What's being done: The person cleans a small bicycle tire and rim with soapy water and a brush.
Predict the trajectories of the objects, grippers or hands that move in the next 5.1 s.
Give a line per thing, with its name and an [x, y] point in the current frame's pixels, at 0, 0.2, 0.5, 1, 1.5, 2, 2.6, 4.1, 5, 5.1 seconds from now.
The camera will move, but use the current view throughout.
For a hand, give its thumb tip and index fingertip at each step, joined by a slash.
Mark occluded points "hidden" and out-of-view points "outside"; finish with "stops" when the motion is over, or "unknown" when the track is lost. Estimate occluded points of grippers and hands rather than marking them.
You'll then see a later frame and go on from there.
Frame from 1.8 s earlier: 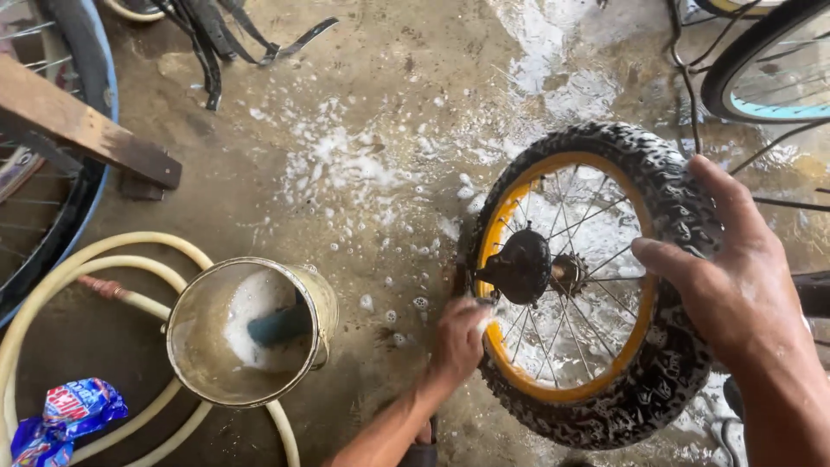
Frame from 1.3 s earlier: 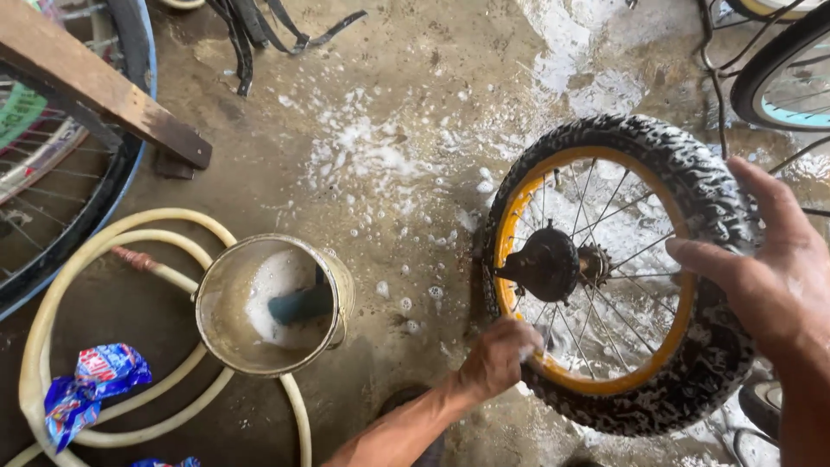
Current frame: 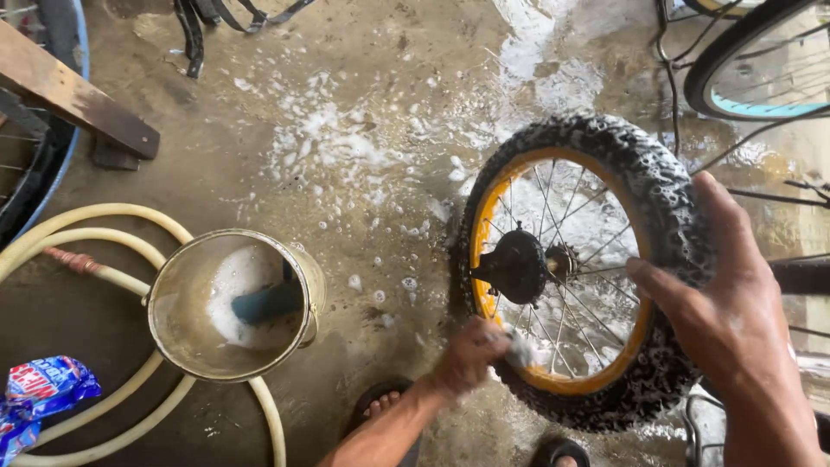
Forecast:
small bicycle wheel with orange rim and black tire: [586, 270] [588, 259] [580, 264] [584, 264] [580, 266] [594, 263] [581, 272] [597, 253] [598, 260] [599, 262]
soapy gray cleaning rag: [516, 348] [494, 307] [498, 314] [516, 356] [500, 320] [452, 320] [474, 310] [475, 255] [466, 272] [454, 268]
left hand: [497, 339]/[507, 347] [482, 325]/[492, 314] [495, 327]/[504, 323] [505, 362]/[516, 348] [494, 320]/[502, 317] [442, 330]/[458, 318] [471, 312]/[484, 302] [463, 265]/[480, 258] [471, 285]/[467, 279] [457, 281]/[454, 277]
right hand: [630, 272]/[710, 177] [630, 264]/[715, 171] [619, 263]/[700, 166] [621, 264]/[706, 166] [622, 264]/[699, 168] [633, 256]/[710, 166] [617, 259]/[695, 166] [655, 231]/[725, 143] [640, 231]/[712, 140] [645, 232]/[708, 143]

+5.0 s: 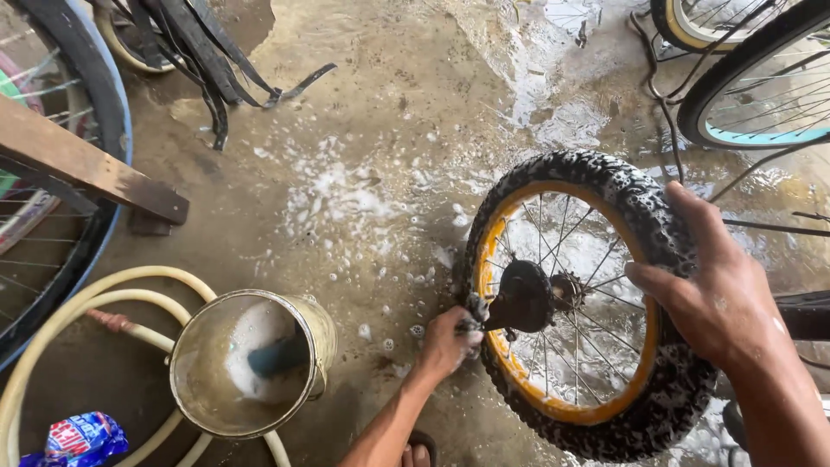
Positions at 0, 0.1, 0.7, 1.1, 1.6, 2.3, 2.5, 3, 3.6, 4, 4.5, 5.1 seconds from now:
small bicycle wheel with orange rim and black tire: [590, 305] [592, 307] [593, 318] [592, 311] [604, 325] [518, 316] [613, 309] [636, 328] [648, 333] [665, 347] [644, 343] [682, 362]
soapy gray cleaning rag: [473, 318] [462, 314] [462, 254] [538, 202] [495, 201] [234, 367] [263, 366] [353, 362] [600, 297] [578, 299] [556, 292] [581, 241]
left hand: [479, 331]/[474, 325] [465, 327]/[463, 323] [457, 258]/[465, 245] [521, 201]/[542, 203] [502, 207]/[506, 197] [239, 348]/[248, 341] [276, 338]/[279, 335] [336, 343]/[361, 320] [564, 328]/[604, 316] [562, 295]/[587, 289] [537, 279]/[554, 276] [560, 246]/[590, 242]
right hand: [626, 276]/[680, 189] [629, 277]/[679, 191] [624, 262]/[669, 197] [660, 232]/[663, 196] [660, 221]/[654, 181] [545, 226]/[524, 206] [616, 261]/[606, 236] [670, 281]/[725, 198] [712, 269]/[734, 213] [718, 279]/[735, 214] [715, 298]/[736, 234] [715, 348]/[762, 267]

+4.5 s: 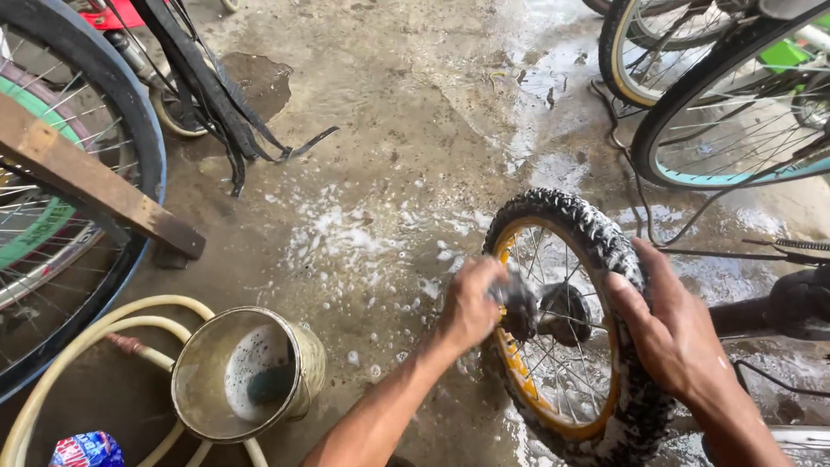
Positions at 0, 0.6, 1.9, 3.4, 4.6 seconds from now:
small bicycle wheel with orange rim and black tire: [575, 324] [608, 341] [544, 296] [568, 340] [553, 329]
soapy gray cleaning rag: [514, 296] [537, 256] [500, 270] [505, 311] [512, 322]
left hand: [498, 286]/[511, 282] [521, 261]/[543, 256] [502, 303]/[503, 276] [511, 322]/[488, 321] [527, 335]/[520, 337]
right hand: [615, 278]/[638, 236] [627, 324]/[663, 262] [571, 279]/[617, 249] [553, 313]/[559, 246] [577, 319]/[623, 294]

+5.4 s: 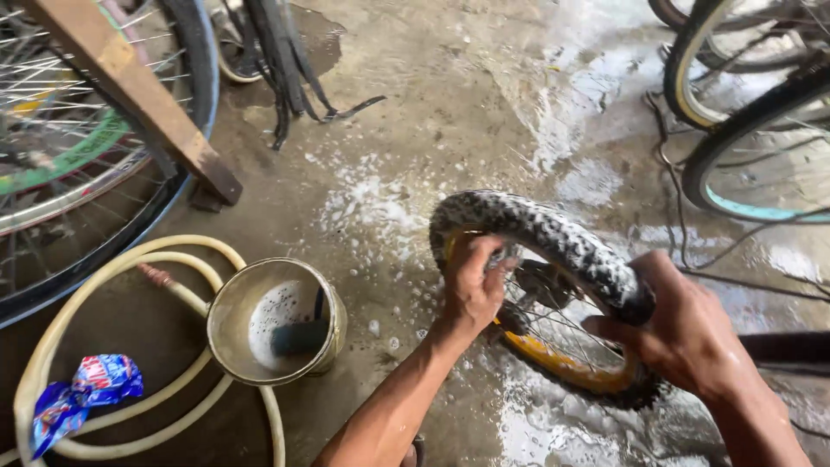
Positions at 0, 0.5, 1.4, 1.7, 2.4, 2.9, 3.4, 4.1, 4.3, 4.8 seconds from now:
small bicycle wheel with orange rim and black tire: [551, 296] [560, 302] [590, 316] [599, 335] [601, 335] [604, 336] [619, 352] [628, 345] [647, 341] [622, 358]
soapy gray cleaning rag: [501, 257] [522, 291] [538, 299] [489, 278] [497, 300] [499, 324] [598, 336] [612, 336] [617, 336] [581, 355]
left hand: [493, 256]/[499, 245] [531, 315]/[540, 318] [516, 313]/[526, 305] [483, 290]/[492, 280] [502, 305]/[506, 291] [502, 338]/[501, 324] [571, 344]/[576, 345] [584, 352]/[582, 342] [562, 378]/[584, 385] [525, 390]/[554, 368]
right hand: [593, 324]/[638, 282] [589, 301]/[617, 231] [629, 297]/[680, 272] [610, 310]/[652, 264] [624, 300]/[678, 270] [636, 286]/[663, 239] [636, 267]/[666, 232] [629, 264]/[657, 227] [679, 253]/[705, 222] [671, 327]/[731, 279]

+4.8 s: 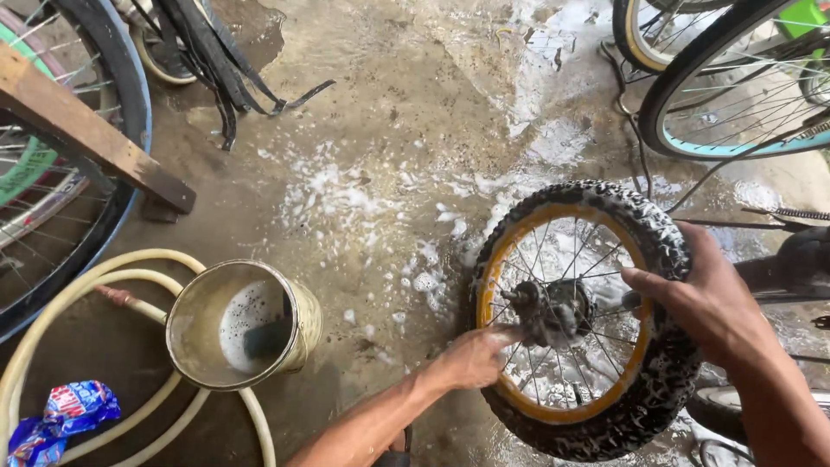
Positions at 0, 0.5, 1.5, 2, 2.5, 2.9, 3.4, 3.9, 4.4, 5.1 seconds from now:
small bicycle wheel with orange rim and black tire: [584, 319] [586, 319] [571, 318] [564, 317] [569, 317] [570, 325] [542, 302] [537, 300] [536, 291] [533, 290]
soapy gray cleaning rag: [551, 320] [549, 309] [540, 333] [541, 327] [524, 326] [474, 334] [474, 254] [526, 292] [492, 278] [509, 300]
left hand: [498, 361]/[526, 335] [507, 360]/[539, 306] [481, 348]/[520, 332] [501, 353]/[525, 335] [508, 344]/[532, 334] [462, 331]/[470, 334] [472, 263]/[467, 254] [484, 320]/[535, 292] [467, 316]/[512, 300] [479, 334]/[520, 321]
right hand: [625, 283]/[685, 227] [628, 271]/[684, 235] [618, 270]/[673, 229] [613, 264]/[664, 226] [617, 273]/[672, 239] [621, 283]/[689, 243] [561, 263]/[576, 197] [544, 270]/[560, 205] [539, 271]/[548, 205] [520, 273]/[526, 202]

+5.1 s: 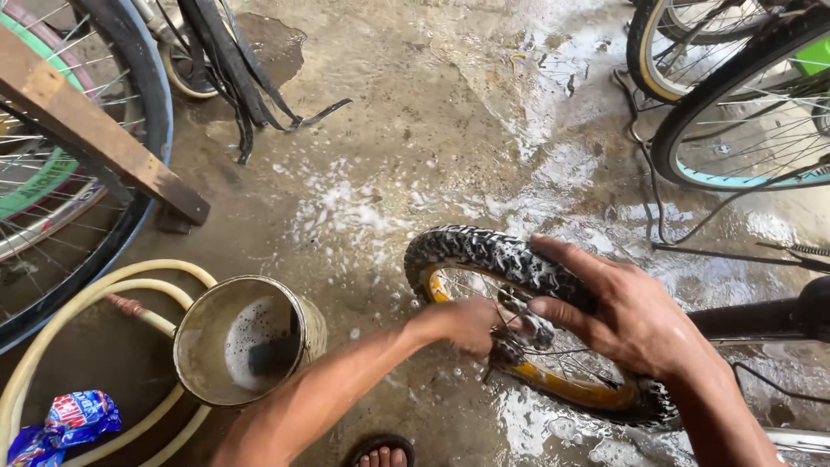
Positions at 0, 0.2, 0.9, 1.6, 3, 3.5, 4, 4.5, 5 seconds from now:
small bicycle wheel with orange rim and black tire: [538, 322] [526, 324] [551, 324] [493, 304] [557, 304] [557, 301] [549, 318] [559, 328] [564, 352]
soapy gray cleaning rag: [512, 324] [498, 323] [451, 285] [208, 341] [551, 306] [565, 319] [525, 291] [517, 289] [561, 356]
left hand: [482, 359]/[524, 346] [497, 358]/[514, 336] [386, 259]/[397, 255] [161, 285]/[183, 267] [535, 331]/[553, 322] [560, 319]/[551, 276] [518, 287]/[528, 281] [515, 291]/[525, 274] [540, 360]/[547, 362]
right hand: [525, 305]/[531, 235] [515, 320]/[516, 245] [559, 319]/[552, 229] [553, 303]/[524, 260] [572, 222]/[615, 176] [561, 227]/[601, 177] [572, 240]/[595, 196] [589, 268]/[608, 215] [547, 314]/[575, 218]

